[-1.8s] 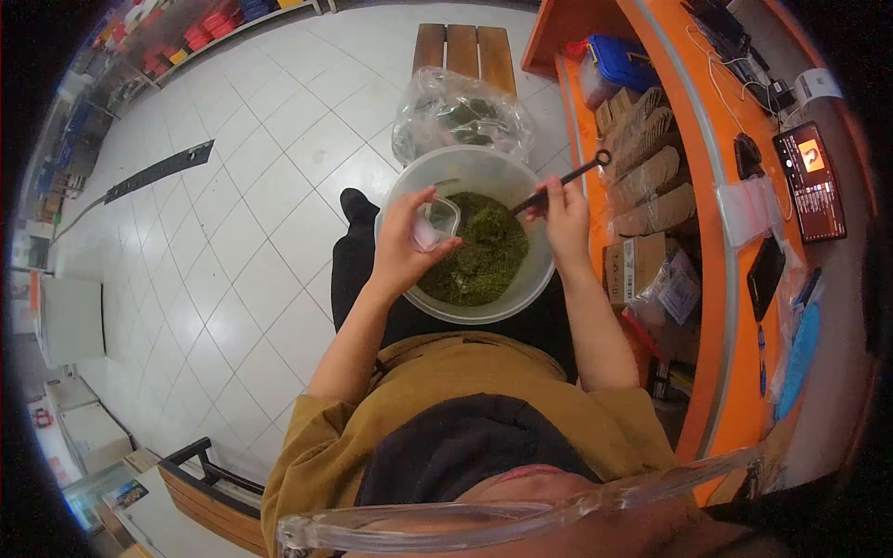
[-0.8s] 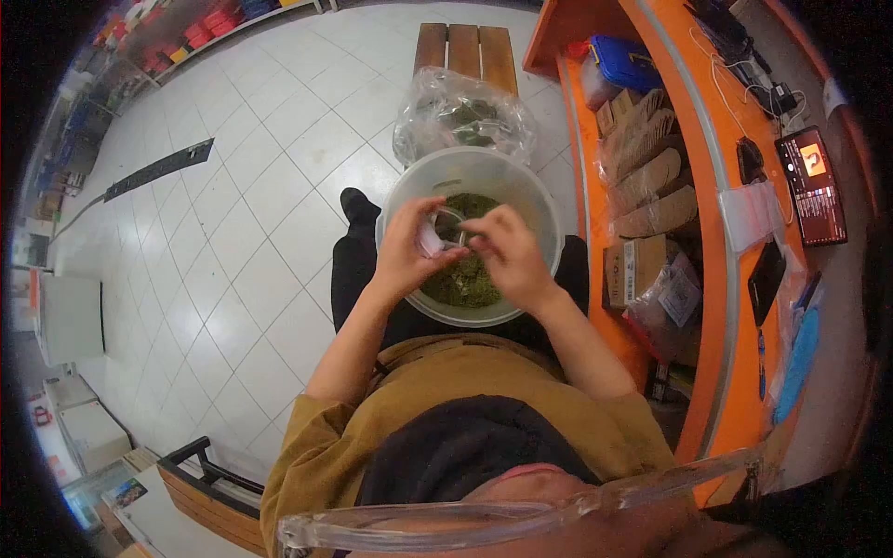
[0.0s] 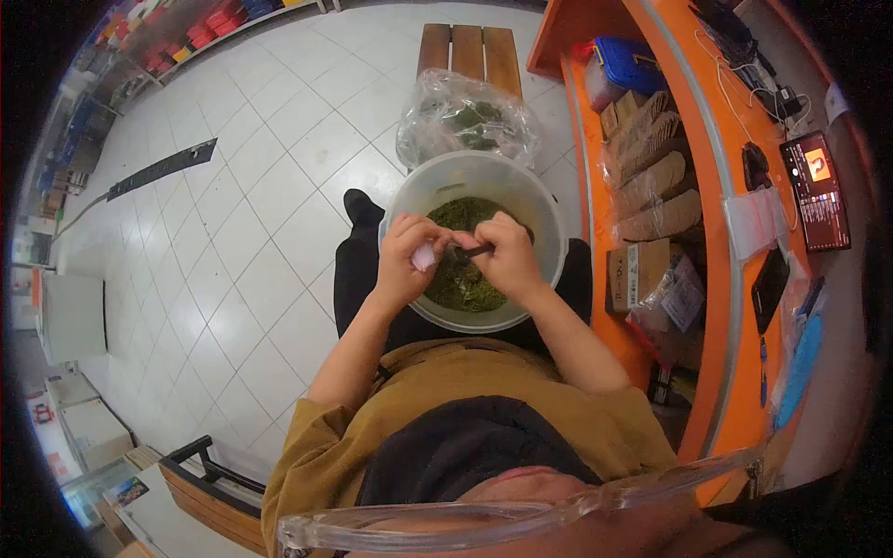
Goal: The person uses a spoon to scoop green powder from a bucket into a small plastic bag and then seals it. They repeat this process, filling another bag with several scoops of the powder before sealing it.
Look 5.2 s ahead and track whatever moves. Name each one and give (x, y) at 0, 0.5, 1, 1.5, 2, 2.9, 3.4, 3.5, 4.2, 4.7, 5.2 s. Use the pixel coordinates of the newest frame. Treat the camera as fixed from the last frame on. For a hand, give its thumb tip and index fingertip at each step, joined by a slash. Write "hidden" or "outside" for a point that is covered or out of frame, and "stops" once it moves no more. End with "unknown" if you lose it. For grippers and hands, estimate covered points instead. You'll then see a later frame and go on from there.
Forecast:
black long-handled spoon: (483, 248) (520, 166) (488, 261) (508, 240) (489, 255) (513, 219) (455, 285) (452, 277) (548, 210) (497, 295) (495, 278)
stack of small empty zip bags: (423, 257) (416, 239) (434, 247) (454, 269) (450, 267) (411, 243) (394, 232) (392, 234) (406, 239) (426, 245) (410, 236)
small clear zip bag: hidden hidden hidden (461, 225) (460, 244) (434, 224) (416, 219) (414, 218) (429, 227) (446, 243) (435, 231)
left hand: (441, 243)/(441, 237) (431, 229)/(422, 190) (449, 253)/(457, 221) (471, 265)/(469, 248) (447, 265)/(442, 258) (451, 251)/(432, 189) (437, 240)/(404, 182) (434, 239)/(401, 180) (447, 248)/(422, 188) (460, 261)/(451, 206) (449, 249)/(434, 198)
right hand: (464, 246)/(472, 242) (490, 165)/(485, 170) (483, 253)/(470, 236) (474, 256)/(483, 253) (481, 253)/(489, 249) (480, 216)/(478, 217) (449, 303)/(452, 294) (449, 286)/(456, 282) (551, 198)/(537, 206) (491, 289)/(490, 280) (490, 291)/(493, 286)

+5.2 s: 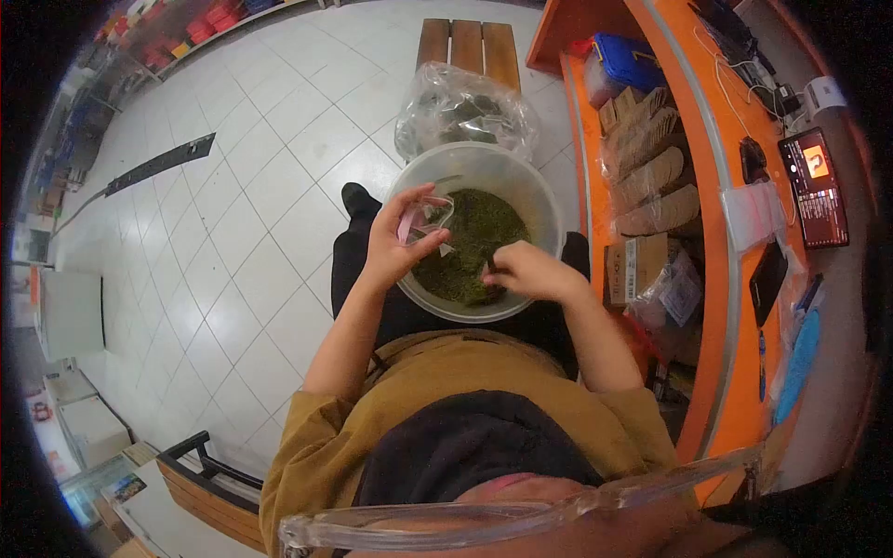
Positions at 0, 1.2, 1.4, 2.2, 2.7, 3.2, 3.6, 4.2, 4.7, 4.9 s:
black long-handled spoon: (493, 268) (499, 228) (472, 246) (487, 242) (513, 161) (488, 228) (494, 229) (481, 229) (482, 234) (500, 223)
stack of small empty zip bags: (407, 225) (438, 243) (441, 248) (430, 249) (422, 232) (437, 231) (453, 243) (451, 241) (453, 255) (448, 242)
small clear zip bag: (433, 219) (457, 231) (455, 233) (464, 248) hidden hidden hidden hidden hidden hidden
small clear zip bag: hidden hidden hidden hidden hidden hidden (467, 217) (461, 221) (466, 242) (464, 227)
left hand: (446, 237)/(432, 187) (467, 254)/(460, 201) (458, 250)/(457, 207) (452, 238)/(449, 231) (446, 230)/(427, 179) (451, 232)/(455, 201) (477, 236)/(468, 228) (452, 242)/(447, 231) (461, 254)/(473, 216) (461, 245)/(459, 201)
right hand: (487, 280)/(490, 276) (493, 228)/(491, 222) (477, 250)/(471, 240) (476, 245)/(484, 237) (482, 171)/(481, 166) (487, 227)/(486, 216) (476, 237)/(483, 232) (474, 238)/(483, 233) (474, 248)/(474, 223) (483, 225)/(486, 214)

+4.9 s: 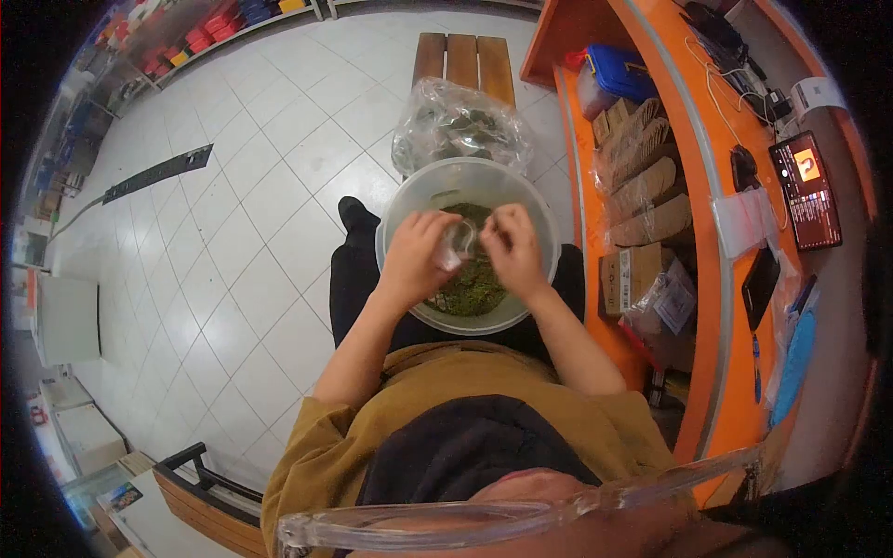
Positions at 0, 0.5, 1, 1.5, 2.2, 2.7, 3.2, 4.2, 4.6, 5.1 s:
black long-handled spoon: (497, 237) (481, 270) (530, 213) (548, 204) (461, 258) (484, 246) (477, 229) (498, 240) (491, 251) (479, 245)
stack of small empty zip bags: (446, 257) (417, 241) (417, 242) (444, 256) (432, 247) (428, 259) (406, 240) (451, 262) (454, 267) (442, 257)
small clear zip bag: (462, 241) (431, 224) (431, 227) (458, 245) (450, 235) (454, 257) (445, 229) hidden hidden hidden
left hand: (459, 259)/(457, 216) (443, 239)/(421, 192) (447, 241)/(419, 192) (461, 264)/(457, 218) (453, 257)/(442, 218) (440, 249)/(444, 243) (433, 231)/(425, 209) (465, 247)/(454, 243) (470, 260)/(461, 256) (443, 259)/(434, 254)
right hand: (480, 239)/(483, 228) (483, 281)/(484, 278) (522, 211)/(515, 221) (560, 188)/(547, 194) (465, 267)/(454, 252) (478, 254)/(470, 234) (458, 232)/(468, 239) (480, 246)/(481, 239) (475, 259)/(478, 251) (473, 255)/(475, 245)

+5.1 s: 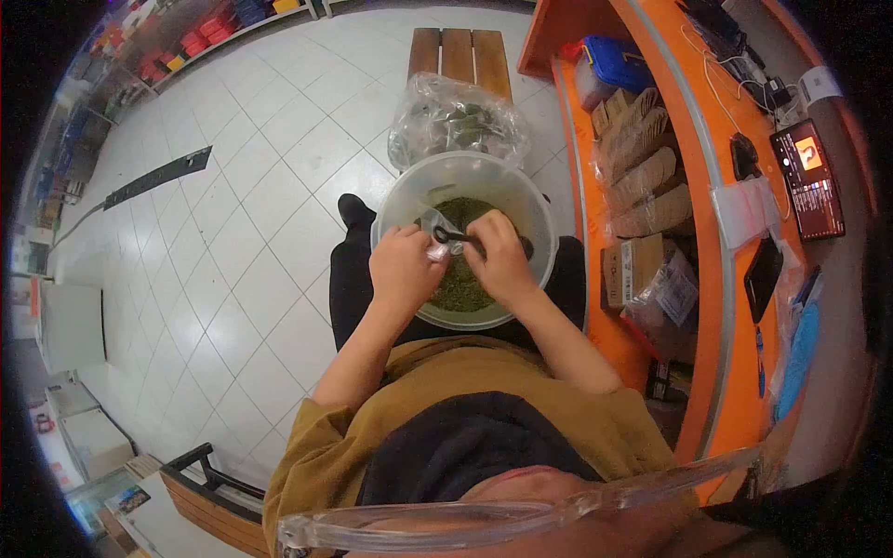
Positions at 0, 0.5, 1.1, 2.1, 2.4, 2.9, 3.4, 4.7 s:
black long-handled spoon: (474, 240) (491, 236) (478, 265) (487, 274) (487, 267) (529, 206) (544, 223) (479, 242)
stack of small empty zip bags: (437, 252) (448, 259) (412, 240) (428, 248) (426, 245) (427, 247) (432, 252) (417, 253)
small clear zip bag: (441, 230) (461, 241) (430, 223) (443, 243) (443, 230) (444, 230) (447, 238) (447, 244)
left hand: (438, 254)/(429, 250) (457, 261)/(462, 215) (452, 245)/(422, 198) (457, 259)/(446, 213) (457, 251)/(440, 202) (455, 251)/(439, 203) (459, 261)/(446, 208) (438, 237)/(433, 235)
right hand: (468, 250)/(470, 239) (474, 241)/(474, 227) (475, 277)/(482, 276) (477, 268)/(476, 258) (482, 274)/(484, 268) (519, 211)/(511, 223) (525, 217)/(520, 211) (459, 248)/(469, 247)

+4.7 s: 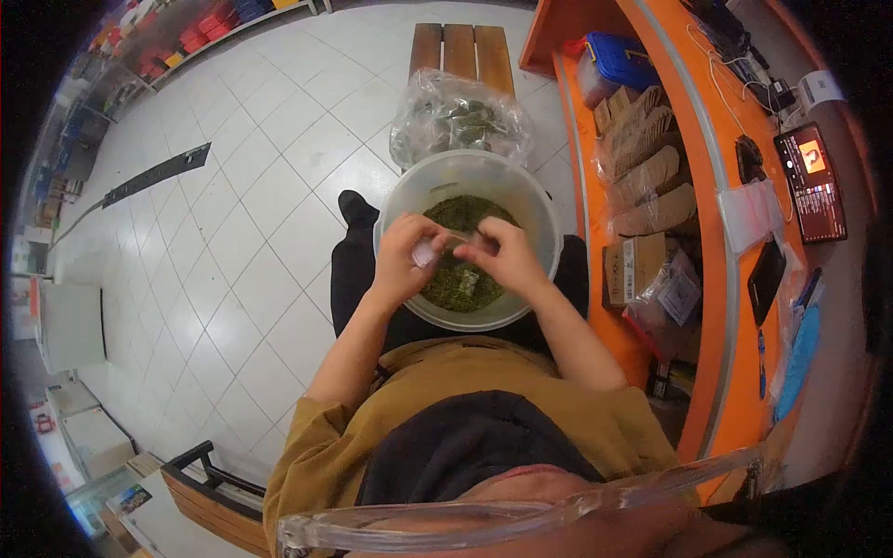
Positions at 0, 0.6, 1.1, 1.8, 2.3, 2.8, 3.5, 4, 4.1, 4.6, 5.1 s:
black long-handled spoon: (484, 243) (459, 243) (501, 223) (472, 230) (477, 244) (484, 250) (522, 205) (556, 211) (500, 240) (478, 245) (496, 246)
stack of small empty zip bags: (421, 254) (434, 279) (454, 261) (451, 256) (459, 273) (422, 246) (413, 243) (431, 253) (430, 252) (428, 253) (418, 261)
small clear zip bag: hidden hidden (462, 229) (461, 240) (466, 258) (437, 226) (430, 228) (450, 244) (448, 244) (447, 239) (454, 251)
left hand: (443, 238)/(438, 235) (450, 252)/(459, 214) (469, 247)/(456, 240) (452, 255)/(443, 249) (469, 270)/(475, 233) (452, 245)/(432, 203) (446, 243)/(425, 199) (462, 259)/(450, 217) (459, 259)/(446, 216) (451, 247)/(439, 217) (440, 240)/(439, 242)
right hand: (464, 248)/(474, 247) (450, 257)/(453, 237) (483, 242)/(487, 236) (479, 245)/(484, 242) (476, 259)/(475, 235) (479, 251)/(482, 252) (511, 210)/(502, 218) (537, 210)/(531, 203) (499, 249)/(500, 241) (468, 250)/(467, 236) (472, 249)/(471, 240)

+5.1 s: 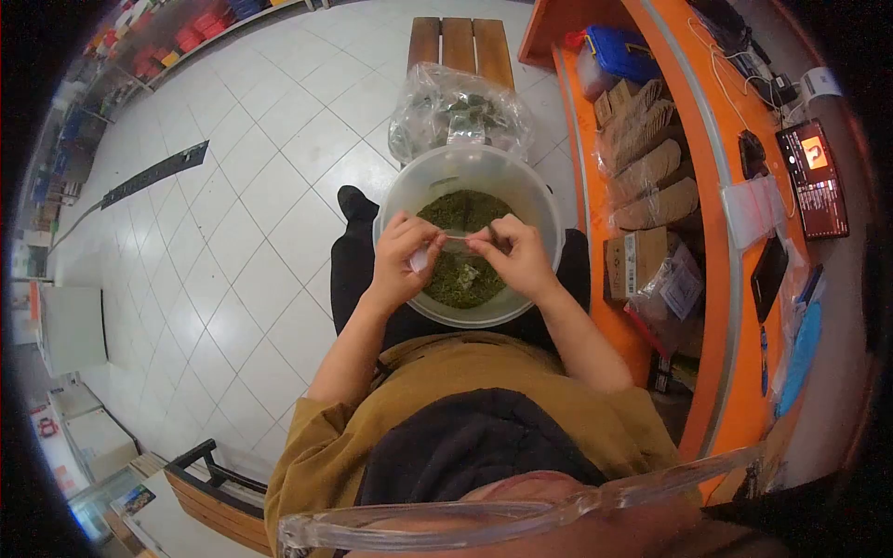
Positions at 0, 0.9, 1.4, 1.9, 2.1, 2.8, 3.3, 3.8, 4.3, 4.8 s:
black long-handled spoon: (497, 241) (523, 151) (478, 247) (493, 223) (493, 223) (466, 217) (460, 247) (483, 218) (552, 182) (514, 214)
stack of small empty zip bags: (419, 258) (404, 234) (447, 244) (451, 255) (452, 255) (452, 253) (399, 218) (397, 218) (432, 235) (427, 231)
small clear zip bag: (455, 247) (462, 132) hidden hidden hidden hidden hidden hidden hidden hidden
small clear zip bag: hidden hidden hidden (461, 223) (465, 220) (464, 236) (414, 204) (414, 201) (450, 222) (447, 221)
left hand: (440, 236)/(440, 238) (436, 231)/(413, 188) (466, 250)/(471, 214) (478, 244)/(469, 239) (474, 247)/(466, 242) (466, 244)/(469, 209) (435, 214)/(405, 173) (437, 218)/(403, 170) (461, 245)/(444, 189) (460, 246)/(441, 191)
right hand: (473, 245)/(472, 235) (485, 145)/(483, 153) (480, 246)/(477, 230) (476, 247)/(480, 238) (476, 248)/(480, 243) (476, 236)/(473, 214) (458, 251)/(451, 247) (472, 221)/(472, 235) (560, 168)/(545, 177) (495, 231)/(489, 215)

